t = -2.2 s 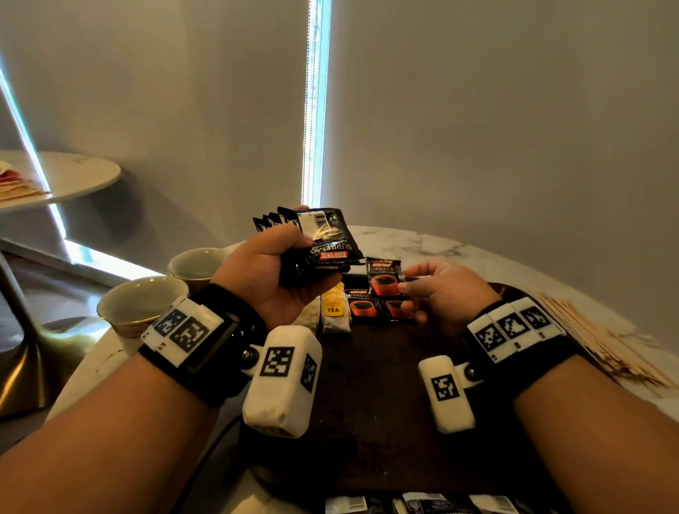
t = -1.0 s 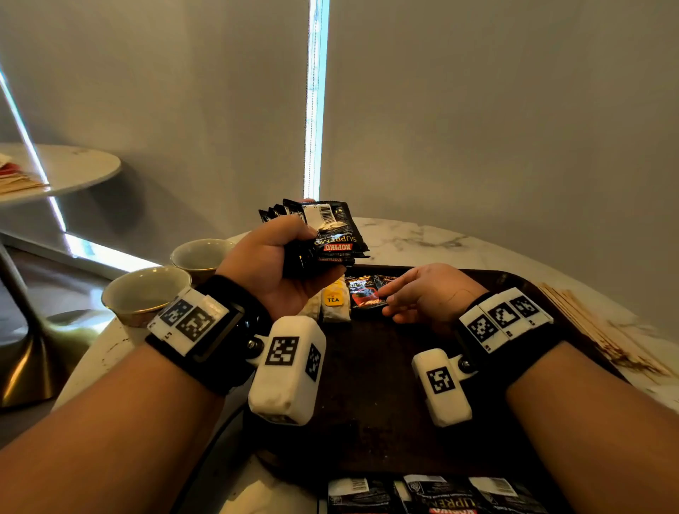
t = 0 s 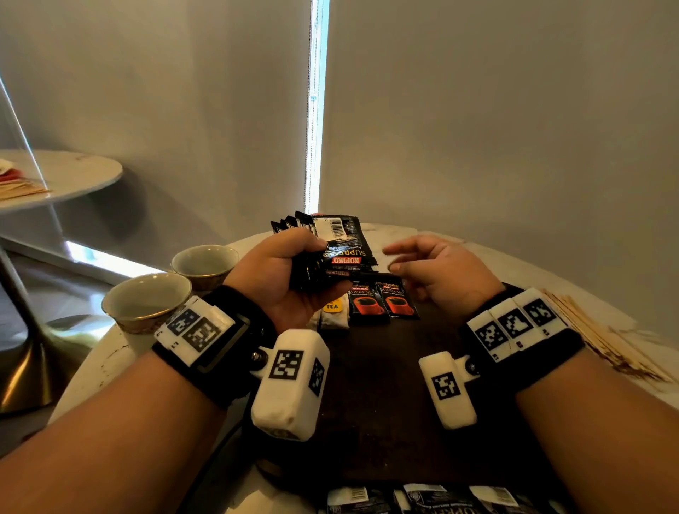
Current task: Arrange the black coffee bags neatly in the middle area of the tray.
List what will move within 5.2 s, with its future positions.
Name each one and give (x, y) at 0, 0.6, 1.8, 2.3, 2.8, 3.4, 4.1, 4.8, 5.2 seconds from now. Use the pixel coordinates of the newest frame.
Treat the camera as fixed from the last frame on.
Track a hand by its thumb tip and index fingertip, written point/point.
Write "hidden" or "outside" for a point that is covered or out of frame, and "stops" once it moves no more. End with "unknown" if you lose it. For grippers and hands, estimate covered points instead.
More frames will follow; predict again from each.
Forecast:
stack of black coffee sachets: (329, 250) (328, 265) (326, 254) (327, 255) (329, 256) (328, 262) (324, 269) (305, 268) (306, 269)
black Kopiko coffee sachet: hidden (359, 255) (402, 299) (400, 303) stops
black Kopiko coffee sachet: hidden hidden hidden hidden hidden (347, 248) (377, 224) (369, 299) (366, 302)
left hand: (329, 245)/(343, 245) (342, 245)/(359, 254) (326, 239)/(339, 248) (326, 240)/(336, 247) (328, 244)/(341, 252) (333, 241)/(355, 243) (331, 244)/(346, 237) (314, 241)/(322, 245) (316, 240)/(323, 244)
right hand: (393, 270)/(384, 255) (381, 263)/(361, 237) (422, 302)/(416, 294) (420, 301)/(416, 297) (417, 281)/(416, 277) (379, 260)/(363, 232) (392, 235)/(393, 231) (390, 306)/(389, 294) (389, 308)/(388, 297)

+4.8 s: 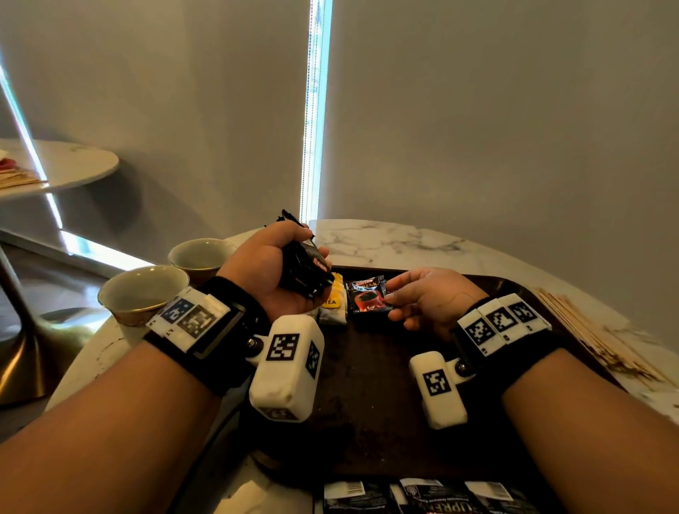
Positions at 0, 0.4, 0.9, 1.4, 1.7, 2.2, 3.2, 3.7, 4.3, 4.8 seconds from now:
stack of black coffee sachets: (304, 263) (305, 263) (307, 265) (313, 266) (326, 265) (327, 274) (331, 292) (338, 305) stops
black Kopiko coffee sachet: hidden hidden hidden hidden hidden (350, 252) (407, 301) (403, 306) (399, 309) (399, 311)
left hand: (314, 236)/(322, 240) (315, 235)/(323, 239) (315, 237)/(322, 238) (320, 240)/(326, 234) (337, 243)/(352, 249) (340, 233)/(359, 250) (350, 274)/(354, 267) (359, 289)/(363, 284) stops
right hand: (389, 302)/(388, 291) (388, 305)/(386, 293) (386, 301)/(385, 293) (390, 294)/(388, 287) (379, 263)/(369, 231) (366, 261)/(359, 244) (422, 302)/(409, 283) (416, 308)/(411, 288) (414, 291)/(415, 294) (405, 306)/(409, 299)

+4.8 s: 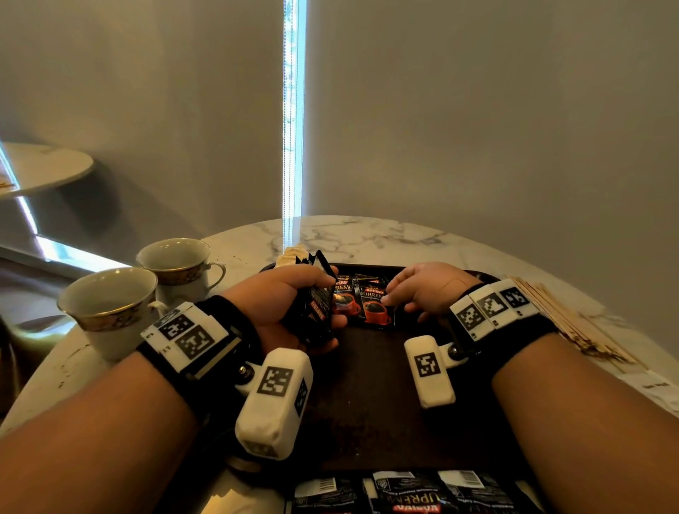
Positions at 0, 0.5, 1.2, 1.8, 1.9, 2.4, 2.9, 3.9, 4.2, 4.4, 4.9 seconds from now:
stack of black coffee sachets: (315, 303) (313, 304) (313, 303) (314, 303) (313, 304) (311, 294) (311, 278) (301, 289) (290, 289) (295, 297) (299, 304)
black Kopiko coffee sachet: hidden hidden hidden hidden hidden hidden (317, 256) (345, 237) (354, 277) (349, 295) (343, 303)
left hand: (333, 286)/(342, 276) (331, 285)/(342, 273) (331, 286)/(342, 272) (332, 287)/(344, 274) (331, 286)/(343, 273) (330, 270)/(340, 264) (323, 245)/(340, 254) (317, 239)/(328, 258) (312, 255)/(316, 261) (316, 267)/(324, 272) (323, 278)/(329, 285)
right hand: (383, 300)/(387, 293) (391, 311)/(383, 300) (377, 291)/(378, 310) (376, 278)/(379, 293) (375, 278)/(379, 291) (379, 260)/(381, 265) (352, 281)/(328, 249) (359, 241)/(355, 235) (371, 283)/(373, 270) (372, 300)/(373, 283) (371, 306)/(363, 295)

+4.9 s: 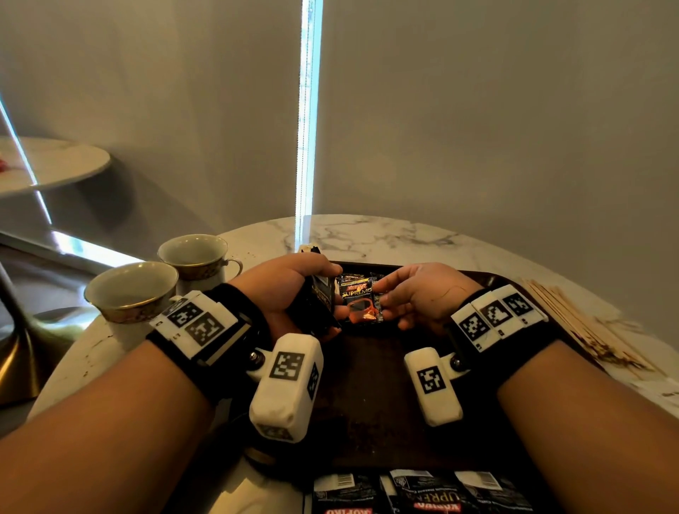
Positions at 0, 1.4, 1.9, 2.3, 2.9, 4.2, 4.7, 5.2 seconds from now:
stack of black coffee sachets: (315, 301) (316, 287) (324, 268) (325, 278) (326, 277) (318, 291) (321, 297) (328, 276)
black Kopiko coffee sachet: hidden hidden (335, 252) (346, 253) (371, 235) (398, 305) stops
left hand: (341, 276)/(345, 283) (332, 232)/(342, 253) (328, 250)/(347, 251) (337, 249)/(349, 259) (331, 254)/(352, 259) (326, 275)/(345, 258) (329, 281)/(345, 265) (334, 262)/(345, 258)
right hand: (385, 305)/(377, 294) (378, 275)/(373, 272) (373, 271)/(355, 241) (372, 281)/(355, 255) (387, 243)/(386, 241) (410, 293)/(404, 280) (414, 279)/(409, 279) (394, 266)/(385, 246)

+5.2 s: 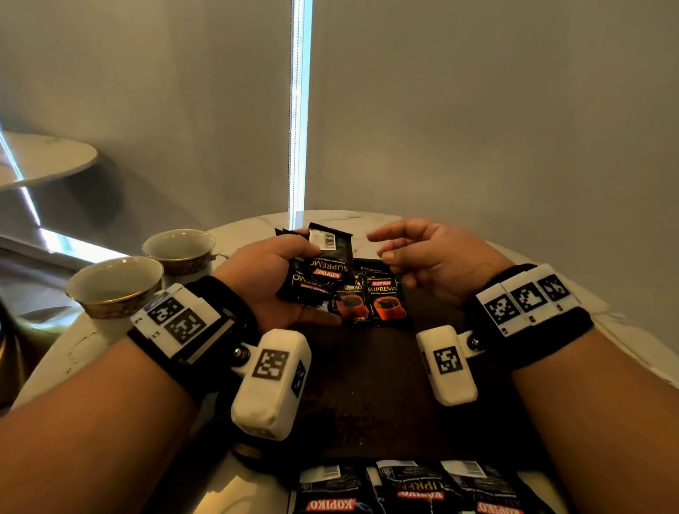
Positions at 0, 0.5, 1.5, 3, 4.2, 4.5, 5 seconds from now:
stack of black coffee sachets: (316, 269) (312, 277) (295, 295) (299, 302) (310, 267) (310, 270) (310, 288)
black Kopiko coffee sachet: (330, 254) (334, 255) (354, 293) (351, 306) stops
left hand: (322, 255)/(333, 251) (324, 253)/(334, 257) (311, 273)/(331, 264) (316, 279)/(334, 271) (310, 240)/(327, 231) (320, 247)/(327, 235) (323, 252)/(336, 259)
right hand: (383, 259)/(373, 239) (355, 282)/(338, 260) (374, 281)/(376, 271) (368, 273)/(372, 273) (360, 279)/(341, 249) (350, 282)/(342, 263) (355, 262)/(358, 254)

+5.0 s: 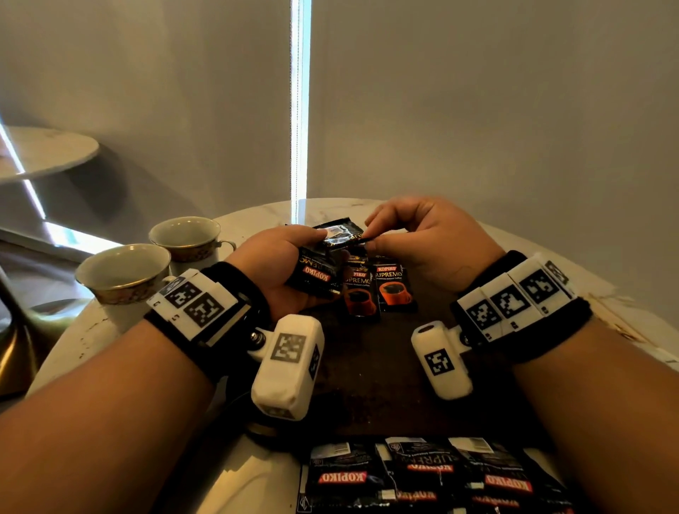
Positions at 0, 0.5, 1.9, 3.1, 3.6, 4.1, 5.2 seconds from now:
stack of black coffee sachets: (316, 273) (310, 274) (316, 286) (320, 270) (317, 257) (320, 266) (309, 284)
black Kopiko coffee sachet: (339, 234) (407, 250) (396, 293) (397, 295) (397, 295) (397, 295) hidden
black Kopiko coffee sachet: hidden hidden hidden hidden (323, 247) (332, 254) (364, 296)
left hand: (329, 237)/(342, 245) (321, 245)/(338, 239) (331, 254)/(351, 252) (315, 239)/(346, 237) (323, 229)/(338, 226) (333, 237)/(344, 244) (319, 262)/(342, 252)
right hand: (362, 245)/(364, 237) (414, 221)/(414, 220) (417, 283)/(406, 270) (391, 238)/(387, 224) (363, 286)/(346, 245) (350, 274)/(344, 249) (383, 275)/(380, 267)

